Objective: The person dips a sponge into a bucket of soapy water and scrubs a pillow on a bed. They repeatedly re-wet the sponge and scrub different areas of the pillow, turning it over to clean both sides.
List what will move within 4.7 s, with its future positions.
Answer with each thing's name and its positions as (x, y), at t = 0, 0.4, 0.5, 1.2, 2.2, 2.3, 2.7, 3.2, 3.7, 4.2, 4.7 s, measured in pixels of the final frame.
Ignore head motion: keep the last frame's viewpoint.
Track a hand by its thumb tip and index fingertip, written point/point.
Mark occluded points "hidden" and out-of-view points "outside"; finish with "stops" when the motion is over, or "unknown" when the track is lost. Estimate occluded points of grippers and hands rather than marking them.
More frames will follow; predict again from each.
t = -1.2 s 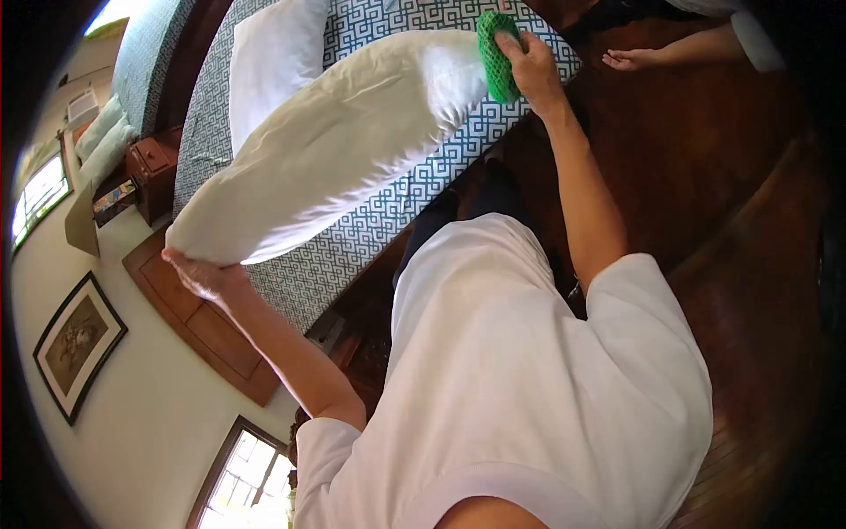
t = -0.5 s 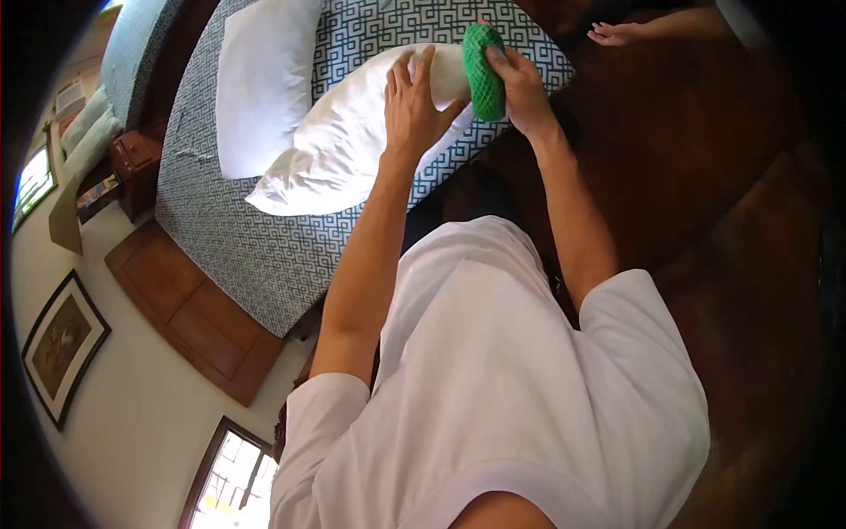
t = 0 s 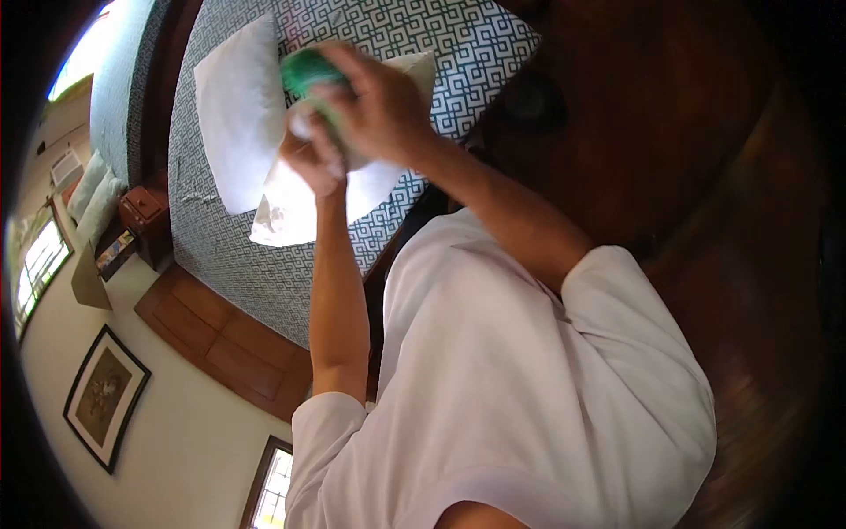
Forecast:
green mesh sponge: (309, 71) (375, 68) (230, 124) (358, 141) (404, 87) (451, 73) (412, 1) (339, 82) (296, 120) (308, 118) (376, 105)
white pillow: (341, 165) (307, 163) (309, 175) (295, 181) (318, 202) (296, 218) (321, 147) (316, 174) (325, 157) (306, 167) (304, 189)
left hand: (315, 106)/(319, 100) (183, 215)/(220, 209) (199, 209)/(225, 205) (178, 253)/(209, 237) (179, 264)/(210, 261) (141, 306)/(169, 306) (170, 278)/(181, 249) (317, 121)/(261, 119) (216, 161)/(239, 149) (185, 189)/(213, 170) (147, 276)/(162, 240)
right hand: (337, 84)/(336, 56) (382, 83)/(378, 64) (285, 132)/(264, 101) (355, 153)/(344, 135) (395, 94)/(398, 78) (440, 61)/(442, 57) (434, 13)/(409, 15) (341, 74)/(353, 74) (334, 133)/(322, 97) (334, 127)/(330, 104) (386, 113)/(384, 97)

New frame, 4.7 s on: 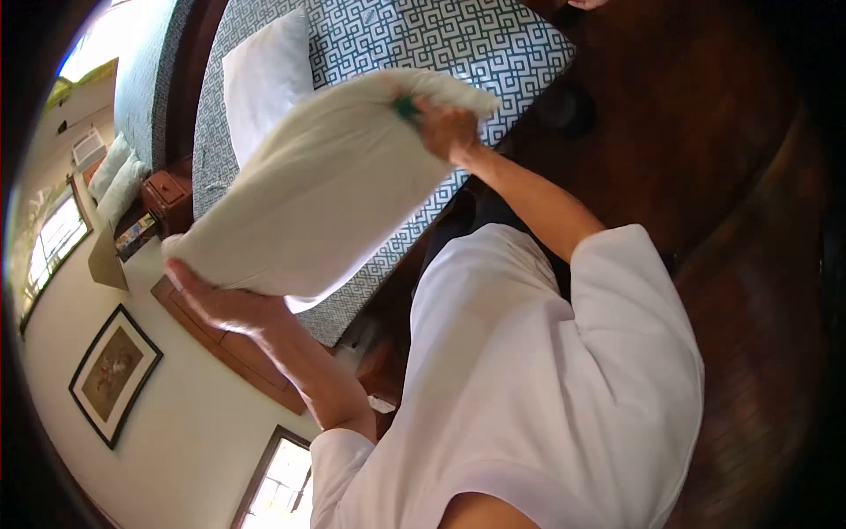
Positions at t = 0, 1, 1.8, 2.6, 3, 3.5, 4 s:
green mesh sponge: (406, 108) (587, 166) (589, 282) (574, 272) (591, 262) (570, 114) hidden
white pillow: (330, 188) (350, 51) (376, 64) hidden hidden hidden hidden
white pillow: (267, 79) (267, 79) (253, 157) (205, 218) (332, 148) (438, 56) (373, 83)
left hand: (170, 266)/(186, 232) (384, 141)/(372, 127) (284, 169)/(303, 197) (184, 227)/(188, 208) (371, 184)/(339, 181) (444, 74)/(416, 55) (412, 96)/(382, 88)
right hand: (415, 117)/(414, 101) (586, 147)/(595, 149) (585, 266)/(587, 270) (571, 256)/(580, 255) (590, 251)/(602, 248) (570, 110)/(581, 107) (557, 108)/(560, 106)

